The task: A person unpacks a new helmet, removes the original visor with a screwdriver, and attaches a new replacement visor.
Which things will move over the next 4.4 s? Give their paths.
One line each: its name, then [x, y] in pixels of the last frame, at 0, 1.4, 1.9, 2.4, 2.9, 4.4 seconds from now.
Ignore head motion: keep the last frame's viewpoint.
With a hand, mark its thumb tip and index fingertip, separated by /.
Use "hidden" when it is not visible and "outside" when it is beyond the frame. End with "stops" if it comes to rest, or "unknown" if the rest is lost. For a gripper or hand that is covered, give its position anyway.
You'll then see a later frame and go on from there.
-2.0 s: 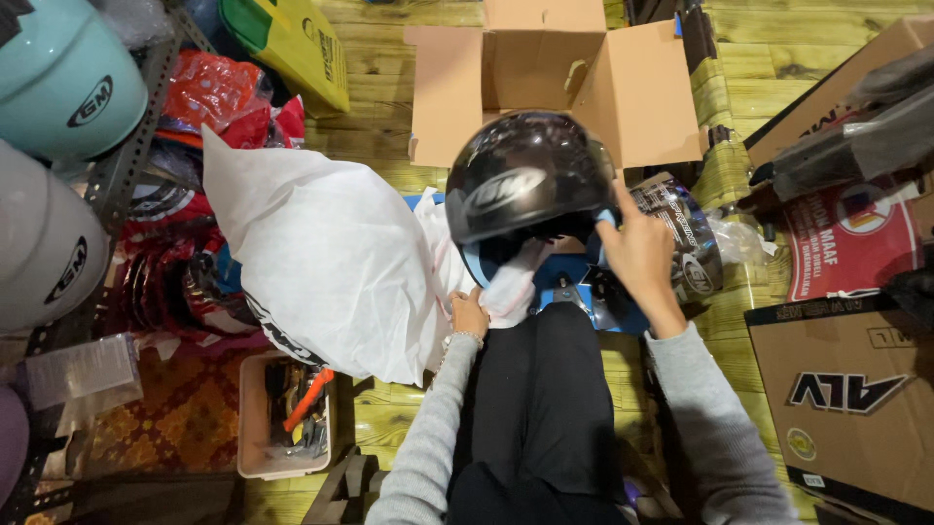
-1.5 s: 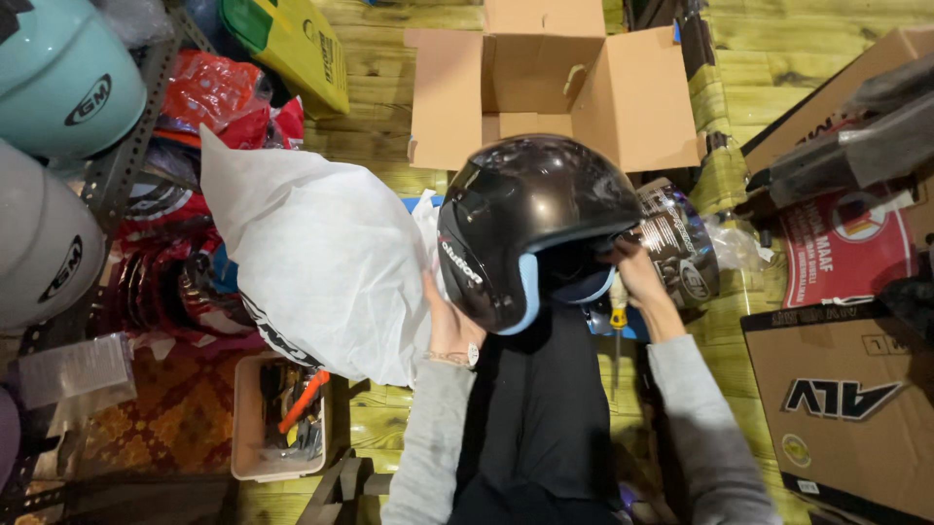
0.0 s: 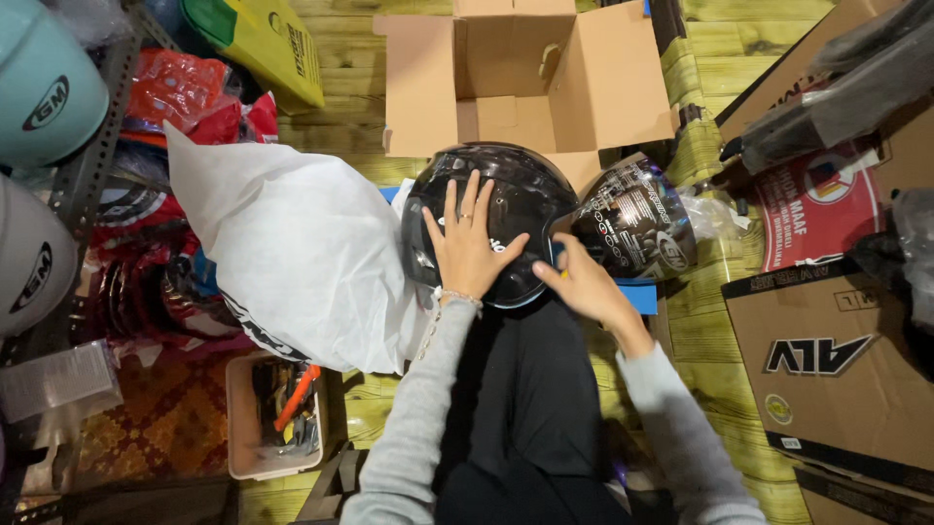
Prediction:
yellow-handled screwdriver: [562, 264] [503, 368] stops
small black visor mounting plate: hidden hidden [588, 283] [578, 281] [498, 206] [498, 208]
left hand: [531, 242]/[494, 181] [523, 245]/[468, 191] [522, 245]/[468, 192] [524, 245]/[468, 190] [510, 240]/[439, 194] [527, 244]/[471, 194]
right hand: [539, 275]/[558, 247] [576, 307]/[570, 299] [576, 310]/[594, 294] [591, 307]/[591, 299] [532, 217]/[525, 195] [517, 222]/[525, 199]

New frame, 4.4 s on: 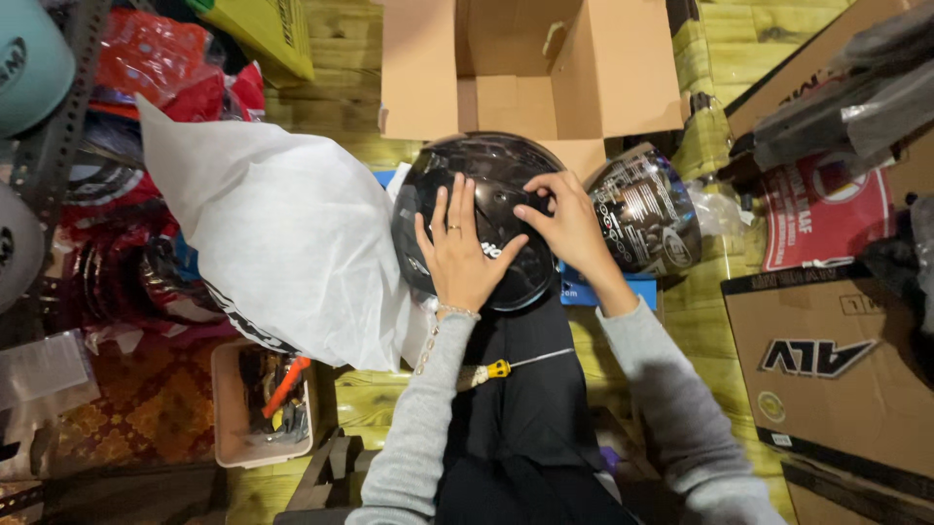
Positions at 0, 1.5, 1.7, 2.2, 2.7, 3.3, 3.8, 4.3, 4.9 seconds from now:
clear plastic wrap: [717, 207] [717, 207] [717, 207] [717, 207] [717, 207] [717, 207] [717, 207] [717, 207] [625, 163]
left hand: [530, 243]/[473, 189] [525, 241]/[463, 186] [525, 241]/[464, 186] [523, 242]/[463, 188] [504, 234]/[450, 192] [490, 234]/[459, 190] [525, 241]/[478, 193] [527, 231]/[481, 183] [536, 234]/[475, 187]
right hand: [519, 218]/[529, 193] [560, 259]/[565, 243] [560, 257]/[563, 250] [563, 270]/[568, 251] [505, 202]/[491, 186] [484, 228]/[471, 206] [524, 213]/[516, 191] [655, 153]/[668, 135] [687, 182]/[690, 168]

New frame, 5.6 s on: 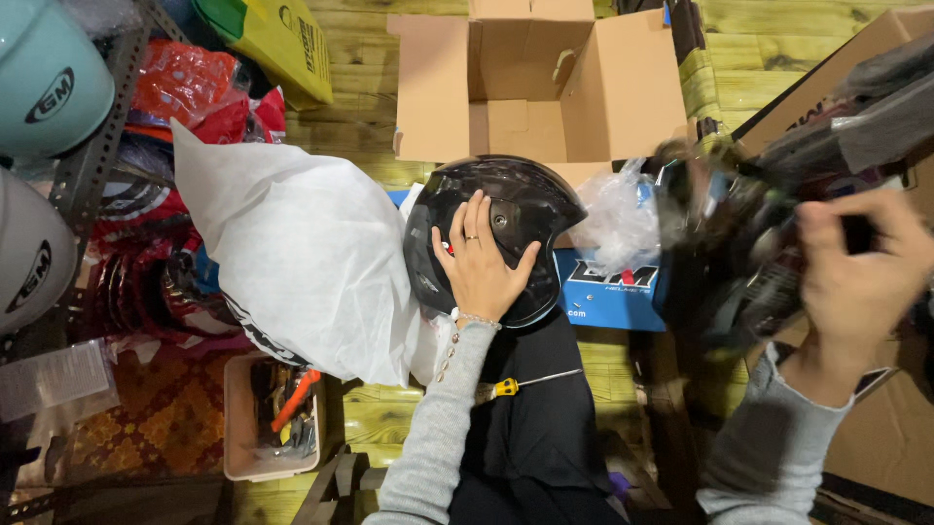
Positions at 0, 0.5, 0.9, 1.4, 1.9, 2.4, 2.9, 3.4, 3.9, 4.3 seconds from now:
tinted helmet visor: [722, 241] [584, 253] [560, 254] [560, 254] [558, 254] [557, 255] [560, 254] [563, 255] [608, 244] [599, 249]
left hand: [539, 248]/[487, 207] [536, 259]/[490, 210] [485, 225]/[488, 212] [537, 236]/[532, 227] [517, 207]/[509, 205] [530, 218]/[525, 215] [520, 226]/[519, 221] [492, 220]/[490, 193] [537, 253]/[489, 198] [540, 266]/[484, 206]
right hand: [809, 201]/[821, 225] [585, 200]/[598, 217] [561, 212]/[553, 214] [558, 216]/[551, 221] [561, 213]/[562, 224] [558, 213]/[559, 222] [557, 211]/[559, 221] [560, 207]/[562, 218] [611, 196]/[616, 203] [606, 204]/[610, 212]

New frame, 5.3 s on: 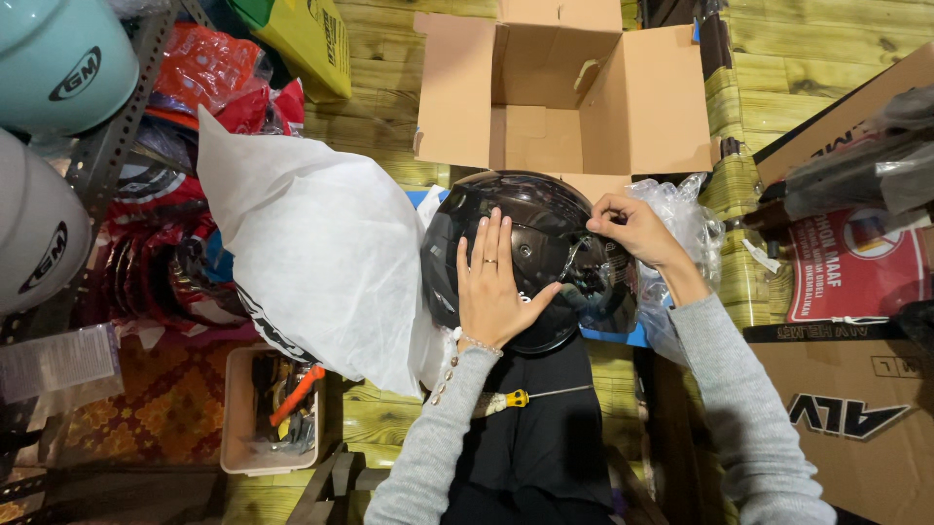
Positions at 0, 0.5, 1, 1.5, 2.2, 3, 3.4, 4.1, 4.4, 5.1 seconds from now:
yellow-handled screwdriver: [518, 398] [518, 398] [518, 398] [518, 401] [607, 234] [593, 223] [603, 209] [643, 260] [637, 247] [644, 296]
tinted helmet visor: [588, 273] [589, 273] [591, 270] [600, 268] [574, 267] [561, 257] [566, 259] [586, 263] stops
left hand: [566, 291]/[510, 227] [563, 286]/[520, 226] [564, 283]/[515, 226] [563, 278]/[516, 223] [563, 280]/[514, 221] [562, 278]/[514, 222] [558, 276]/[512, 221] stops
right hand: [585, 232]/[591, 228] [580, 229]/[587, 224] [585, 217]/[603, 205] [486, 418]/[483, 412] [648, 223]/[615, 232] [635, 213]/[599, 228] [650, 183]/[618, 185] [619, 254]/[625, 234] [620, 252]/[616, 230] [598, 318]/[607, 319]

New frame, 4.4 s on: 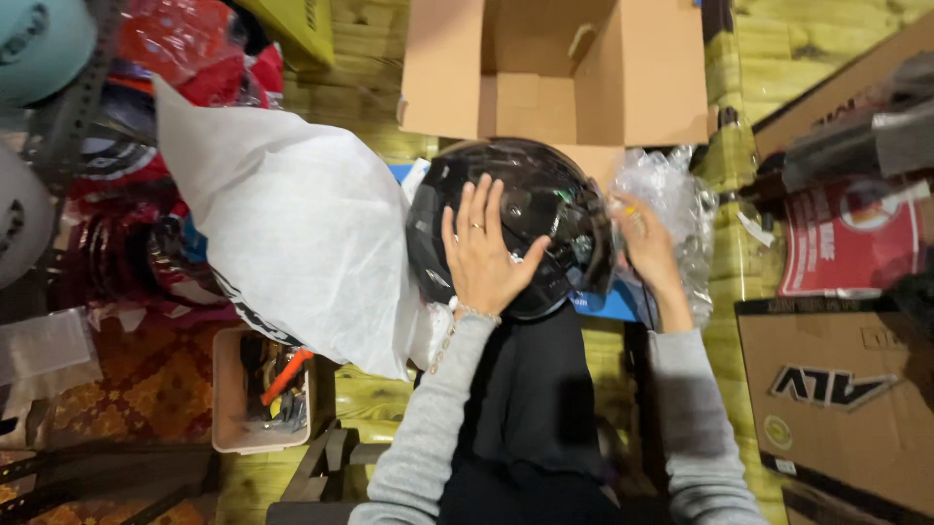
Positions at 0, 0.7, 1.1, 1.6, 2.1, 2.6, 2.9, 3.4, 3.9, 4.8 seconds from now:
yellow-handled screwdriver: [632, 219] [639, 270] [642, 294] [564, 225] [594, 215] [632, 231] [604, 222] [555, 212] [554, 201] [553, 184]
tinted helmet visor: [574, 233] [578, 237] [574, 234] [562, 256] [558, 257] [574, 236] [572, 234] [566, 240] [569, 245] [574, 255]
right hand: [615, 225]/[610, 202] [591, 293]/[600, 293] [623, 300]/[621, 290] [534, 223]/[535, 219] [522, 219]/[523, 221] [797, 221]/[732, 228] [755, 205]/[700, 218] [598, 228]/[586, 174] [605, 231]/[538, 218] [509, 217]/[580, 165]

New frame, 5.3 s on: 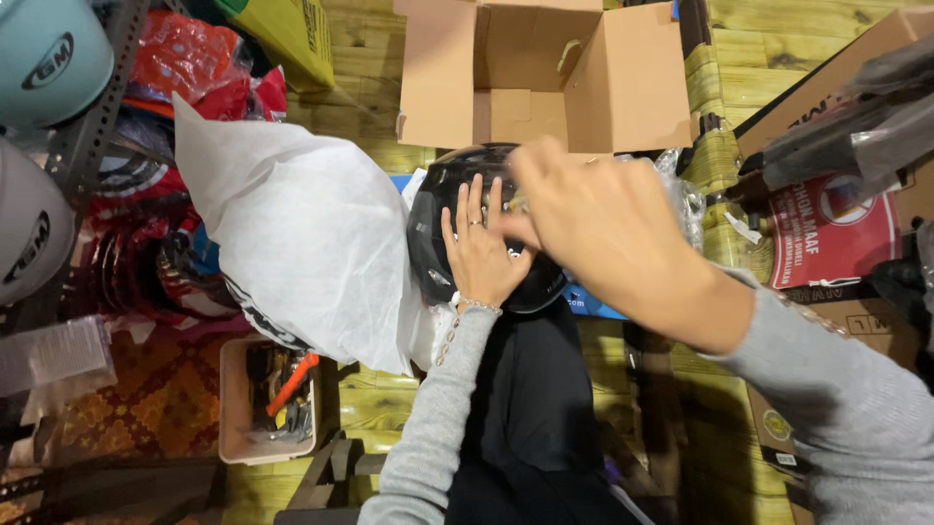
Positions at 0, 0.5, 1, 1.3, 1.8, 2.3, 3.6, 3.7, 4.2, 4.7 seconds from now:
yellow-handled screwdriver: [518, 200] [534, 168] [529, 160] [526, 178] [528, 166] [527, 178] [535, 169] [539, 163] [534, 163] [532, 171]
tinted helmet visor: [564, 252] [565, 250] [566, 248] [571, 244] [572, 242] [571, 238] stops
left hand: [533, 244]/[499, 187] [542, 235]/[498, 186] stops
right hand: [495, 240]/[551, 192] [495, 189]/[581, 181] [484, 178]/[570, 160] [512, 211]/[572, 180] [512, 194]/[570, 168] [524, 201]/[565, 173] [517, 122]/[599, 141] [519, 197]/[530, 120] [521, 197]/[523, 124] [529, 183]/[533, 104]

